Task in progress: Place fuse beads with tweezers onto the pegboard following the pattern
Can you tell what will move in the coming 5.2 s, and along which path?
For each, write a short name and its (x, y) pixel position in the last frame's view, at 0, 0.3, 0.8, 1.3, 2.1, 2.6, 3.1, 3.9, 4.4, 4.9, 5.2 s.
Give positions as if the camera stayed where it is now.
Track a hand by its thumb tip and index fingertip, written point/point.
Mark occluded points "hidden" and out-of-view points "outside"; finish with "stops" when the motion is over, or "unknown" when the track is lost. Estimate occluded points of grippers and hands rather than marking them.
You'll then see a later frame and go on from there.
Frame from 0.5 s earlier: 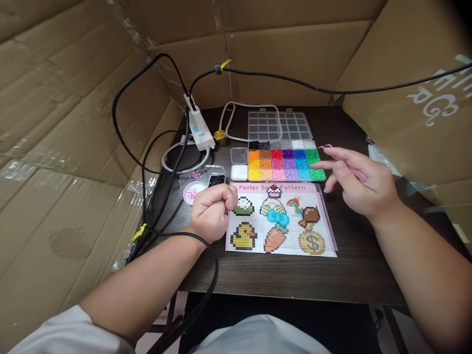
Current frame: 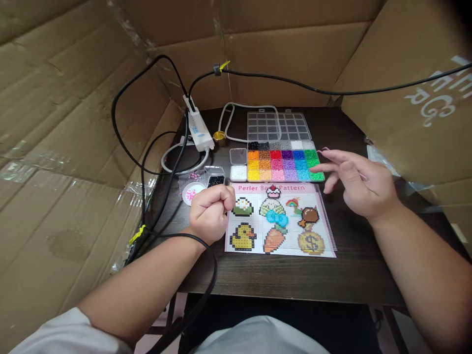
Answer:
pink tweezers: (339, 161) (337, 161) (330, 194) (338, 190) (345, 188) (344, 187) (345, 189) (344, 186) (381, 230) (380, 239) (376, 239)
clear pegboard with bead designs: (296, 216) (296, 216) (295, 216) (304, 215) (315, 216) (318, 216) (316, 216) (313, 219) (311, 221) stops
left hand: (228, 210)/(225, 216) (231, 209)/(230, 215) (250, 210)/(255, 213) (249, 208)/(255, 211) (250, 209)/(255, 211) (252, 208)/(257, 211) (252, 208)/(257, 211) (254, 208)/(259, 210) (277, 222)/(288, 204) (280, 225)/(287, 204) (267, 216)/(277, 203)
right hand: (339, 165)/(321, 154) (335, 167)/(316, 162) (310, 195)/(299, 195) (314, 194)/(307, 194) (320, 188)/(318, 195) (317, 186)/(320, 192) (316, 186)/(317, 192) (318, 186)/(316, 190) (346, 232)/(364, 207) (348, 238)/(366, 215) (345, 239)/(363, 216)

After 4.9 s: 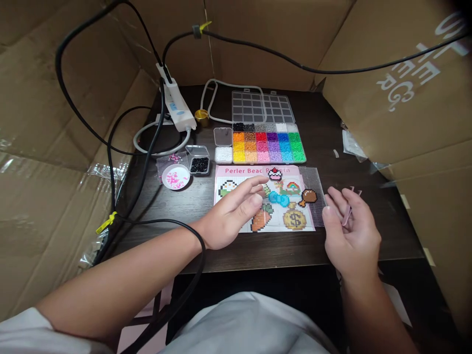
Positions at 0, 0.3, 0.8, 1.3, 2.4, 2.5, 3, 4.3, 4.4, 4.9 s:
pink tweezers: (349, 208) (346, 209) (335, 208) (335, 208) (322, 205) (322, 205) (341, 206) (312, 156) (311, 159) (334, 204)
clear pegboard with bead designs: (296, 198) (293, 196) (282, 198) (278, 199) (268, 200) stops
left hand: (265, 197)/(271, 182) (253, 190)/(262, 181) (239, 166)/(244, 177) (236, 157)/(234, 173) (230, 156)/(226, 169) (230, 156)/(226, 169) (230, 163)/(229, 166) (324, 288)/(333, 273) (324, 287)/(331, 273) (318, 289)/(327, 271)
right hand: (323, 210)/(339, 190) (321, 211)/(336, 190) (308, 213)/(325, 189) (308, 213)/(324, 189) (299, 217)/(315, 187) (298, 218)/(314, 186) (330, 203)/(326, 187) (309, 151)/(293, 155) (308, 156)/(296, 157) (332, 203)/(322, 196)

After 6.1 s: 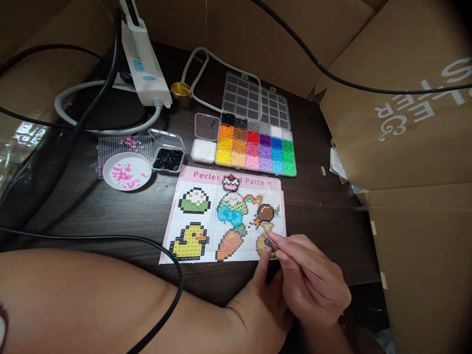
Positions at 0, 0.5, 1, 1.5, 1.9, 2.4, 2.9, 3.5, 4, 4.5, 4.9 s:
pink tweezers: (294, 256) (294, 256) (294, 257) (294, 257) (295, 257) (315, 249) (322, 240) (308, 253) (298, 247) stops
left hand: (290, 319)/(300, 291) (290, 318)/(301, 291) (291, 316)/(302, 289) (290, 318)/(300, 293) (287, 317)/(300, 294) (296, 322)/(301, 296) (268, 287)/(273, 191) (229, 276)/(233, 176) (230, 272)/(231, 178) (236, 270)/(225, 180) (229, 248)/(224, 171)
right hand: (280, 254)/(277, 241) (280, 254)/(276, 240) (281, 254)/(279, 242) (281, 255)/(279, 242) (280, 254)/(279, 241) (304, 242)/(300, 233) (322, 238)/(313, 228) (285, 240)/(283, 235) (281, 240)/(278, 236) (283, 239)/(282, 232) (282, 241)/(282, 233)

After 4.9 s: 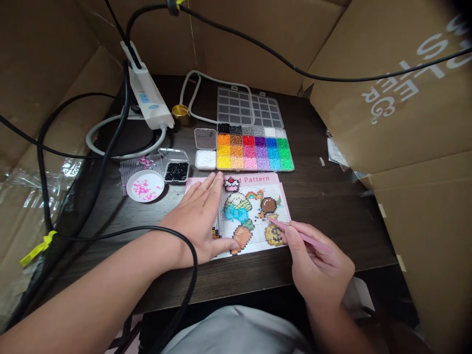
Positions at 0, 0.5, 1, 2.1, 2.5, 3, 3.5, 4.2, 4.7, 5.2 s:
pink tweezers: (299, 235) (297, 234) (297, 234) (297, 234) (297, 236) (289, 194) (190, 163) (191, 160) (194, 169) (194, 170)
left hand: (239, 243)/(226, 175) (239, 244)/(226, 173) (240, 244)/(223, 174) (239, 244)/(222, 175) (239, 243)/(222, 175) (240, 251)/(225, 181) (239, 258)/(233, 188) stops
right hand: (286, 231)/(284, 224) (284, 231)/(281, 222) (284, 231)/(282, 222) (285, 230)/(280, 223) (284, 231)/(279, 222) (259, 186)/(258, 185) (174, 161)/(176, 167) (174, 152)/(186, 163) (180, 170)/(177, 169) (180, 171)/(178, 169)

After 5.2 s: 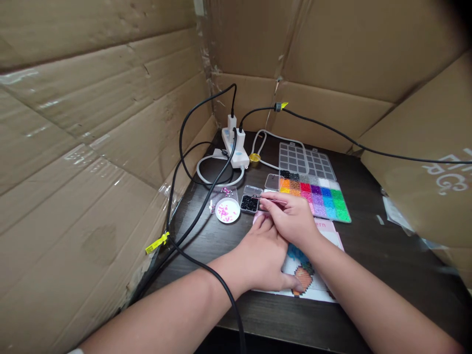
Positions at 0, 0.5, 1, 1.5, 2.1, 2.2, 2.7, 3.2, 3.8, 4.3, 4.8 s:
pink tweezers: (271, 201) (274, 200) (278, 198) (295, 170) hidden hidden hidden hidden hidden hidden hidden
small clear box of black beads: (249, 203) (249, 203) (249, 203) (249, 203) (249, 203) (249, 204) (249, 204) (251, 202) (285, 196) (354, 230) (360, 234)
left hand: (304, 293)/(296, 221) (304, 292)/(294, 221) (307, 294)/(295, 221) (307, 295)/(288, 216) (308, 294)/(290, 218) (309, 294)/(290, 218) (308, 295)/(291, 219) (308, 292)/(291, 218) (308, 282)/(290, 215) (301, 277)/(291, 210) (299, 276)/(287, 211)
right hand: (262, 200)/(257, 197) (264, 199)/(259, 198) (267, 197)/(265, 198) (279, 148)/(279, 158) (246, 185)/(258, 192) (248, 193)/(255, 194) (257, 193)/(255, 195) (257, 188)/(256, 193) (288, 179)/(291, 184) (354, 213)/(352, 214) (360, 217)/(356, 221)

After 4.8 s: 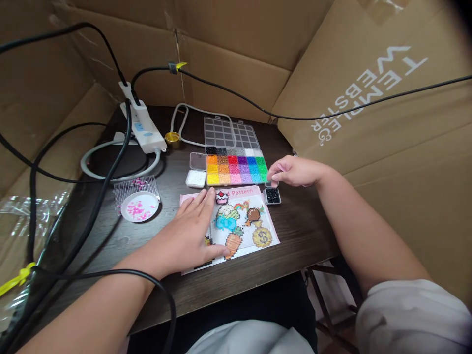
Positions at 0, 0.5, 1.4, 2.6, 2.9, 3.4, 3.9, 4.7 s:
pink tweezers: hidden hidden (295, 215) (272, 229) (273, 228) (271, 230) (296, 203) (274, 225)
right hand: (272, 181)/(270, 185) (271, 183)/(264, 180) (331, 195)/(293, 207) (266, 229)/(259, 227) (266, 228)/(259, 225) (265, 230)/(259, 229) (294, 197)/(293, 198) (267, 225)/(262, 222)

